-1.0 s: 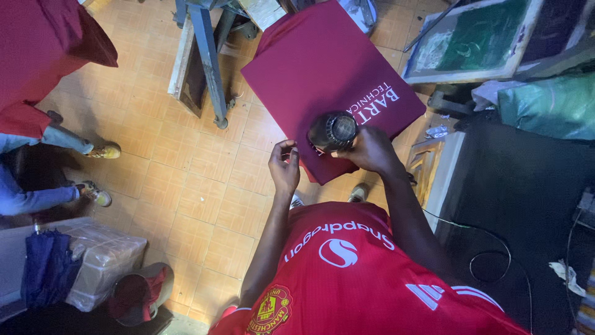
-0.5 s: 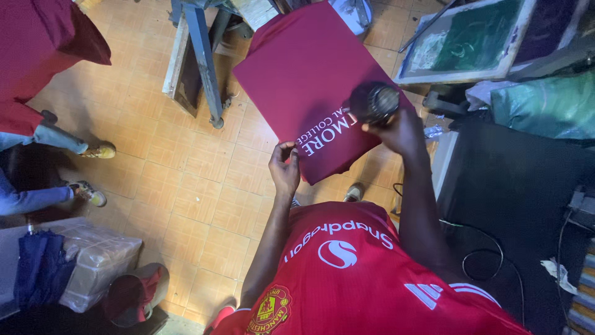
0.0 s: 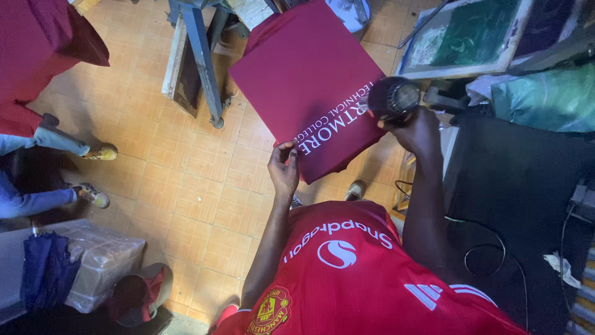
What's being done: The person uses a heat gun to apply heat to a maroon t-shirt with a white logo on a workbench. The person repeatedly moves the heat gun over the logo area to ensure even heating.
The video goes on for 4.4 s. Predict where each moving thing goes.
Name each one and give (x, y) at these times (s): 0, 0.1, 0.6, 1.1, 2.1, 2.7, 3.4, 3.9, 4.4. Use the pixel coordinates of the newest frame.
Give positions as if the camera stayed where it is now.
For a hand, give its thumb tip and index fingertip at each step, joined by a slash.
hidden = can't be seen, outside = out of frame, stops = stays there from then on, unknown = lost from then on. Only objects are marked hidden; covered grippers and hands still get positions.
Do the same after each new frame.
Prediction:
black heat gun: (394, 100) (383, 106) (320, 137) (360, 116) (347, 133) (333, 123) (399, 79) (322, 126) (356, 116)
left hand: (294, 151)/(293, 144) (293, 151)/(292, 144) (283, 153)/(282, 145) (290, 149)/(288, 141) (282, 148)/(281, 141) (277, 158)/(273, 149) (278, 158)/(275, 156) (273, 160)/(270, 154) (274, 163)/(269, 152)
right hand: (379, 125)/(396, 122) (370, 131)/(393, 120) (324, 162)/(336, 148) (354, 144)/(372, 126) (341, 157)/(365, 149) (334, 147)/(349, 138) (391, 103)/(398, 104) (324, 149)/(333, 135) (350, 145)/(366, 131)

